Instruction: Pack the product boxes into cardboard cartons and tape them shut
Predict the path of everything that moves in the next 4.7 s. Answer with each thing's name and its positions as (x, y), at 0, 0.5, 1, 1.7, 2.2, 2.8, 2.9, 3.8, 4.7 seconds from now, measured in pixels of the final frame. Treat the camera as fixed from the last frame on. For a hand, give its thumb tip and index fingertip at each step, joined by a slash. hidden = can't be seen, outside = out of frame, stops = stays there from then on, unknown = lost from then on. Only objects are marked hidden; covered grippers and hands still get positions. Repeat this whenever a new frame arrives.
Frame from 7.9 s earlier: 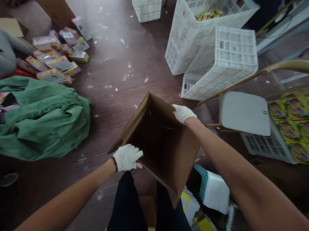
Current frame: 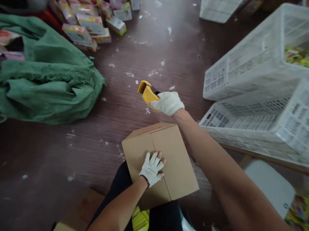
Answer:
brown cardboard carton: (160, 164) (158, 165) (158, 162) (157, 157) (159, 158) stops
yellow tape dispenser: (150, 96) (159, 133) (156, 158) (156, 154) (156, 157) (159, 154) (158, 153) (157, 150) (167, 193)
right hand: (150, 107)/(159, 107) (157, 150)/(159, 148) (156, 170)/(156, 164) (155, 168)/(156, 164) (154, 170)/(155, 165) (157, 169)/(158, 161) (157, 167)/(158, 161) (155, 157)/(157, 160) (168, 200)/(172, 210)

